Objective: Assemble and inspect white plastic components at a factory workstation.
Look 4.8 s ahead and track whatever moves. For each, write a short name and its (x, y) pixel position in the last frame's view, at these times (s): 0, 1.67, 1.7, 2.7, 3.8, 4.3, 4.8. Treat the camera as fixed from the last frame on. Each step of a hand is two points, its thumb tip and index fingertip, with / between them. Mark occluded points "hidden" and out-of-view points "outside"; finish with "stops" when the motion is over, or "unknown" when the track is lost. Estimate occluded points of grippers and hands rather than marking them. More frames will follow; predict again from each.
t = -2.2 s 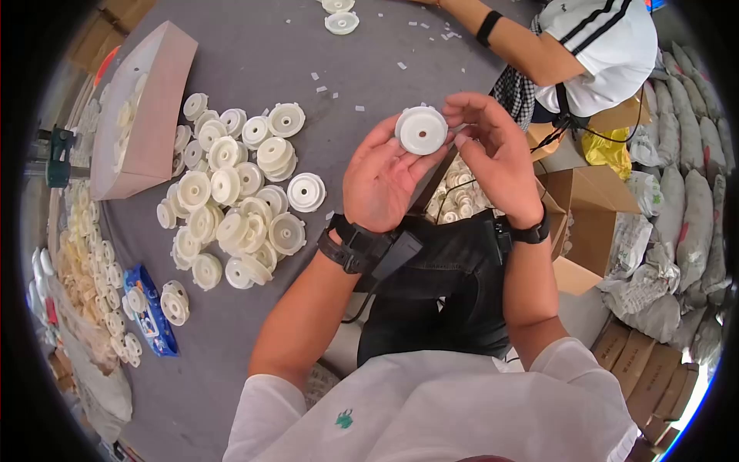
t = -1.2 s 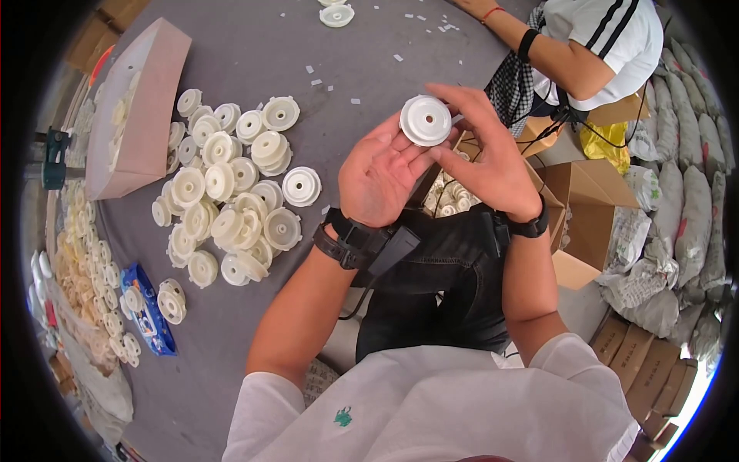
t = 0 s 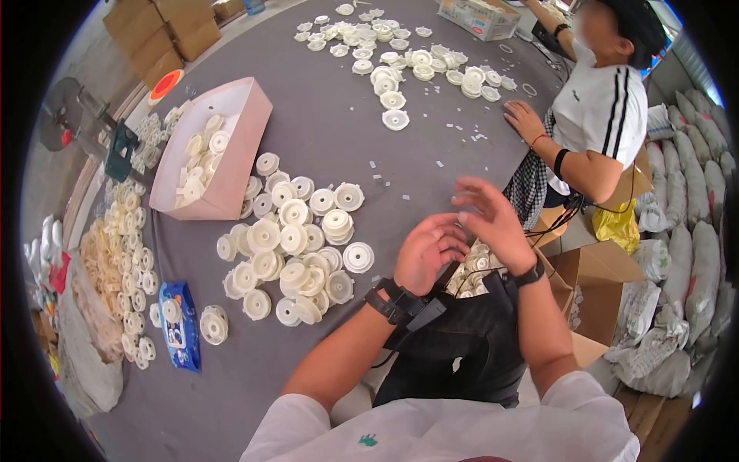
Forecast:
white plastic disc: hidden (407, 153) (411, 166) (417, 189) (452, 169) hidden hidden
left hand: (435, 231)/(456, 215) (383, 199)/(417, 189) (378, 200)/(416, 189) (407, 207)/(417, 185) (429, 216)/(426, 198) (425, 219)/(424, 203) (426, 214)/(421, 193)
right hand: (464, 221)/(462, 183) (392, 166)/(401, 134) (394, 184)/(401, 150) (432, 199)/(412, 181) (460, 190)/(482, 153) (500, 211)/(495, 202) (440, 240)/(439, 199)

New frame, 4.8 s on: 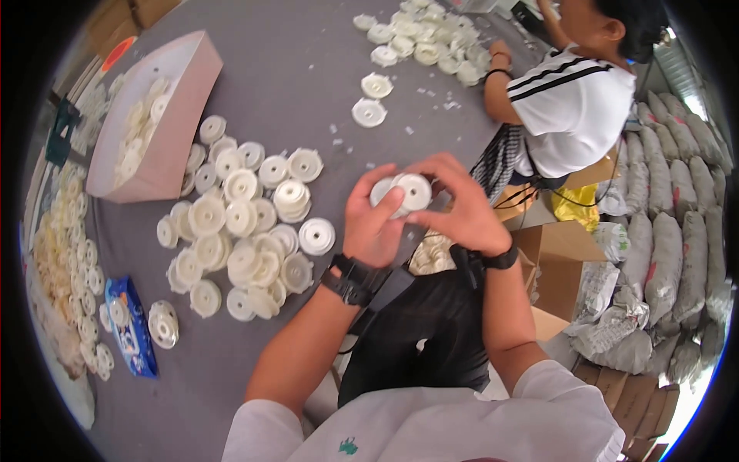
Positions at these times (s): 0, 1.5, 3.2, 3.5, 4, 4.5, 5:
white plastic disc: (385, 195) (396, 213) (402, 188) (401, 188) (450, 164) (445, 161) (418, 178)
left hand: (396, 191)/(390, 166) (381, 191)/(401, 176) (372, 185)/(392, 180) (374, 187)/(390, 183) (436, 179)/(438, 174) (450, 206)/(449, 189) (394, 187)/(422, 182)
right hand: (413, 220)/(412, 174) (421, 206)/(421, 160) (401, 217)/(405, 172) (396, 215)/(405, 168) (452, 177)/(457, 144) (443, 176)/(448, 137) (414, 206)/(427, 153)

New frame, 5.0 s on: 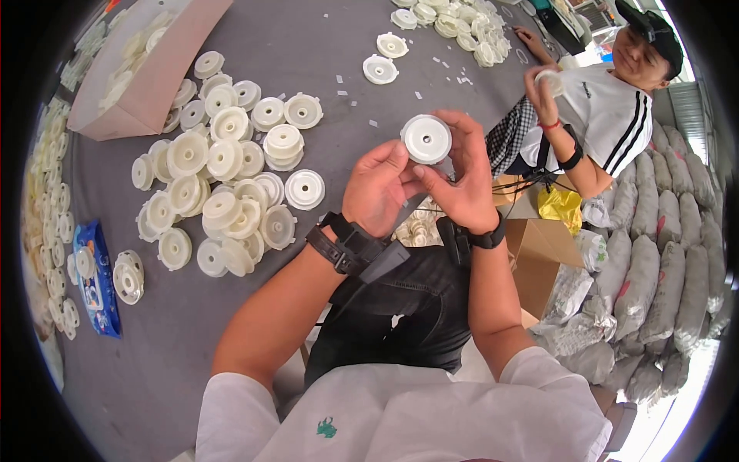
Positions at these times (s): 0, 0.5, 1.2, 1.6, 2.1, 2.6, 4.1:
white plastic disc: (391, 45) (391, 45) (391, 45) (391, 45) (391, 45) (391, 45) (409, 145)
white plastic disc: (380, 69) (380, 69) (380, 69) (380, 69) (380, 69) (380, 69) (438, 149)
left hand: (400, 144)/(429, 144) (393, 139)/(424, 143) (401, 153)/(430, 145) (408, 154)/(430, 141) (417, 157)/(433, 145) (416, 160)/(431, 155) (427, 163)/(401, 118)
right hand: (417, 168)/(441, 114) (424, 171)/(433, 115) (426, 167)/(432, 113) (426, 165)/(432, 111) (432, 162)/(447, 115) (481, 197)/(476, 160) (435, 141)/(417, 128)

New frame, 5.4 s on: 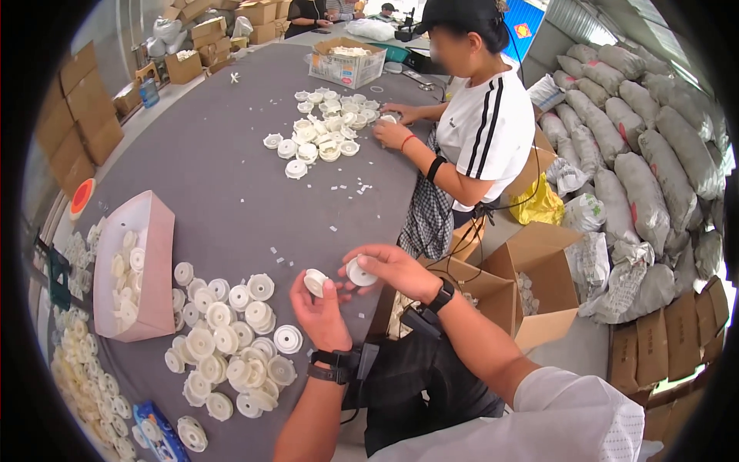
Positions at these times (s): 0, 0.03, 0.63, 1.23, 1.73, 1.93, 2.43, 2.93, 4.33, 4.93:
white plastic disc: (361, 270) (360, 270) (360, 272) (368, 273) (450, 277) hidden hidden hidden hidden hidden
right hand: (361, 258)/(347, 263) (359, 257)/(344, 262) (355, 261)/(345, 266) (361, 262)/(355, 268) (444, 282)/(448, 275) (442, 286)/(444, 275) (371, 269)/(369, 257) (318, 280)/(317, 265) (324, 315)/(312, 307) (335, 227)/(327, 216)

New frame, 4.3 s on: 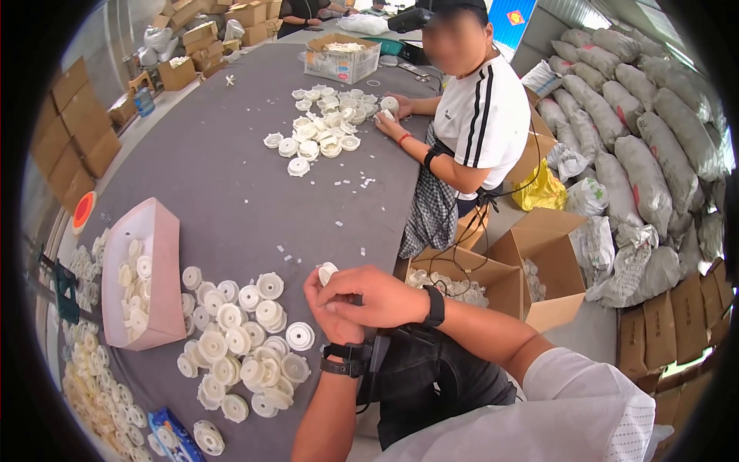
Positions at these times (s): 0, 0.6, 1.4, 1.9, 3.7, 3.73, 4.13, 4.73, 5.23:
handful of white plastic discs: hidden hidden hidden hidden (310, 128) (310, 130) (314, 146) (325, 158) (334, 281)
left hand: (338, 283)/(324, 268) (326, 276)/(326, 269) (328, 277)/(322, 268) (346, 277)/(324, 267) (362, 284)/(340, 266) (363, 285)/(341, 267) (363, 282)/(347, 265) (351, 278)/(340, 265) (299, 278)/(318, 251)
right hand: (336, 310)/(324, 302) (343, 222)/(334, 211) (325, 276)/(326, 264) (333, 278)/(330, 265) (299, 145)/(306, 113) (300, 146)/(307, 115) (318, 165)/(306, 141) (324, 168)/(316, 146) (344, 318)/(319, 269)

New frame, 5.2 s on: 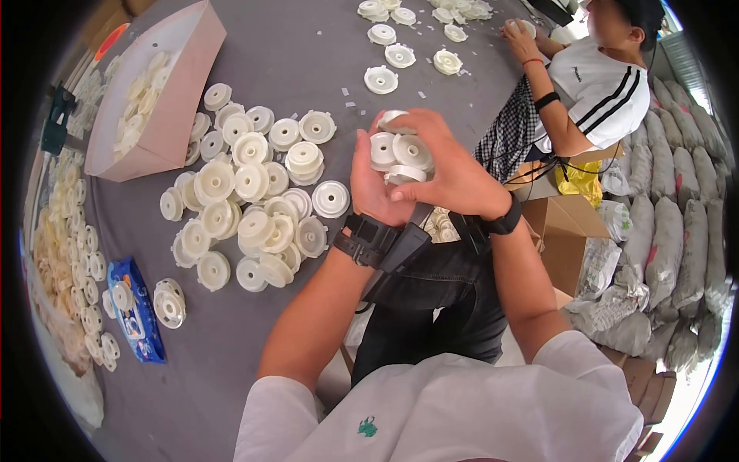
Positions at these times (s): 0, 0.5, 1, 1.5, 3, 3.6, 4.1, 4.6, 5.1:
handful of white plastic discs: (401, 150) (416, 158) (416, 161) (392, 151) (395, 164) (409, 165) (409, 157) (391, 157) (376, 157)
left hand: (357, 131)/(390, 111) (383, 135)/(405, 116) (392, 142)/(404, 117) (365, 137)/(381, 109) (374, 141)/(391, 115) (384, 140)/(400, 113) (377, 141)/(398, 118) (362, 131)/(398, 122) (350, 132)/(379, 113)
right hand: (398, 197)/(395, 127) (435, 136)/(437, 118) (420, 145)/(421, 131) (394, 140)/(395, 124) (445, 171)/(467, 177) (499, 200)/(502, 160) (415, 178)/(395, 122) (239, 113)/(225, 80) (380, 180)/(377, 144)

